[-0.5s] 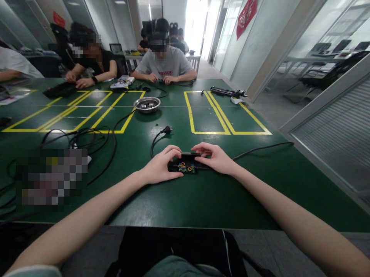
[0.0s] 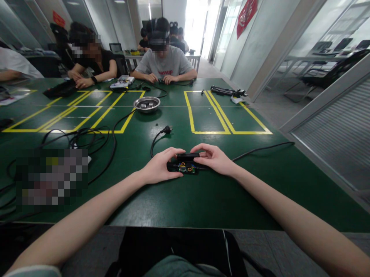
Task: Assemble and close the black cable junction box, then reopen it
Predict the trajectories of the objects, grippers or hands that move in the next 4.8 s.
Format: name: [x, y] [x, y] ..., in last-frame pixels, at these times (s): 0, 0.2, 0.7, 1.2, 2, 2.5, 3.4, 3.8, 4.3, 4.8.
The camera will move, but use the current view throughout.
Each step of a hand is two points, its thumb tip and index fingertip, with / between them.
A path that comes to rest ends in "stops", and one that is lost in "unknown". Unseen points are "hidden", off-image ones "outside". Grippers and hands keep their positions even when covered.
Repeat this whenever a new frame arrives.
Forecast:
black junction box lid: [188, 157] [187, 158] [186, 163] [186, 163] [186, 164] [186, 164] [187, 167] [185, 166] [183, 163] [185, 161]
black junction box base: [187, 173] [187, 173] [187, 172] [187, 170] [186, 170] [186, 170] [187, 171] [185, 171] [185, 168] [185, 166]
left hand: [181, 175]/[185, 154] [181, 175]/[185, 155] [182, 175]/[184, 163] [181, 171]/[180, 163] [180, 170]/[181, 164] [181, 170]/[180, 166] [189, 175]/[183, 165] [190, 174]/[184, 165] [186, 170]/[181, 165] [185, 169]/[179, 163]
right hand: [193, 161]/[190, 155] [194, 163]/[191, 157] [192, 170]/[189, 165] [193, 173]/[182, 162] [192, 170]/[183, 163] [189, 171]/[183, 165] [189, 173]/[186, 166] [189, 173]/[184, 163] [189, 171]/[182, 160] [188, 169]/[183, 159]

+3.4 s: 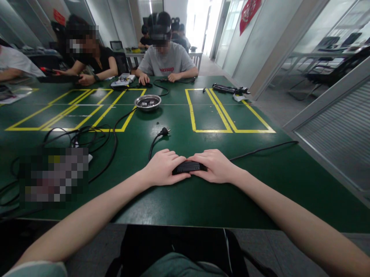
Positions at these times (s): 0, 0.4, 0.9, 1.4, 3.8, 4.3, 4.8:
black junction box lid: [188, 165] [186, 165] [184, 162] [185, 160] hidden hidden [257, 123]
black junction box base: [188, 170] [186, 170] [186, 166] [186, 164] hidden hidden [249, 132]
left hand: [190, 174]/[184, 164] [191, 173]/[185, 163] [187, 168]/[182, 163] [186, 168]/[180, 162] [182, 167]/[187, 159] stops

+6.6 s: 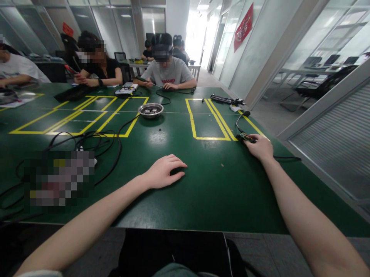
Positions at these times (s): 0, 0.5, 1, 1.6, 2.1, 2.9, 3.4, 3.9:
black junction box lid: [219, 144] [194, 152] [180, 167] [187, 152] stops
black junction box base: [224, 151] [196, 169] [179, 178] [190, 180] stops
circuit board with power cord: [230, 148] [200, 163] [191, 175] [193, 167] [194, 168] [187, 165] stops
left hand: [184, 174]/[188, 170] [186, 174]/[190, 165] [187, 187]/[187, 167] [185, 189]/[188, 161] [181, 177]/[187, 158] [183, 176]/[185, 158] [182, 172]/[185, 162] [181, 167]/[180, 164]

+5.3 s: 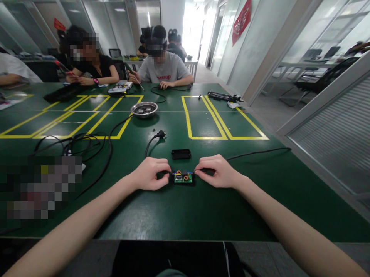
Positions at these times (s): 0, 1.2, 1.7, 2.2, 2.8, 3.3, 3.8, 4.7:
black junction box lid: [181, 154] [181, 154] [181, 154] [181, 154] [184, 159] [184, 160] [183, 166] [183, 169]
black junction box base: [184, 183] [184, 179] [184, 177] stops
circuit board with power cord: [183, 177] [183, 175] [183, 173] [183, 168] [183, 171] [183, 171] [182, 173] hidden
left hand: [167, 174]/[170, 177] [171, 174]/[173, 176] [172, 171]/[169, 178] [175, 172]/[176, 167] [176, 178]/[181, 161] [175, 177]/[182, 152] [175, 177]/[182, 160] [177, 177]/[180, 165]
right hand: [196, 171]/[197, 176] [194, 170]/[199, 176] [193, 169]/[198, 174] [192, 164]/[184, 151] [191, 163]/[185, 149] [189, 164]/[184, 158] [188, 171]/[184, 165] [190, 174]/[179, 166]

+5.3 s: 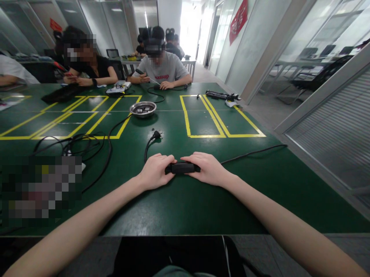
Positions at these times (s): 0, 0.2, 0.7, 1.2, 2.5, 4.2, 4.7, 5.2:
black junction box base: [183, 172] [184, 172] [182, 174] [183, 174] [185, 175] hidden hidden [238, 134]
left hand: [174, 171]/[173, 169] [178, 173]/[178, 166] [182, 177]/[180, 165] [181, 170]/[175, 173] [181, 172]/[179, 168] [178, 175]/[182, 171] stops

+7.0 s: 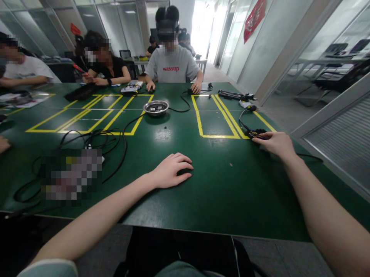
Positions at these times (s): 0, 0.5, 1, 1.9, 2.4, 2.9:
black junction box base: hidden hidden [236, 144] [194, 190] [194, 188] [190, 183]
circuit board with power cord: hidden hidden [245, 140] [195, 178] [191, 168] [192, 170]
left hand: [190, 176]/[192, 173] [190, 176]/[193, 172] [190, 175]/[193, 171] [184, 178]/[186, 176] [183, 168]/[184, 167] [184, 169]/[185, 168]

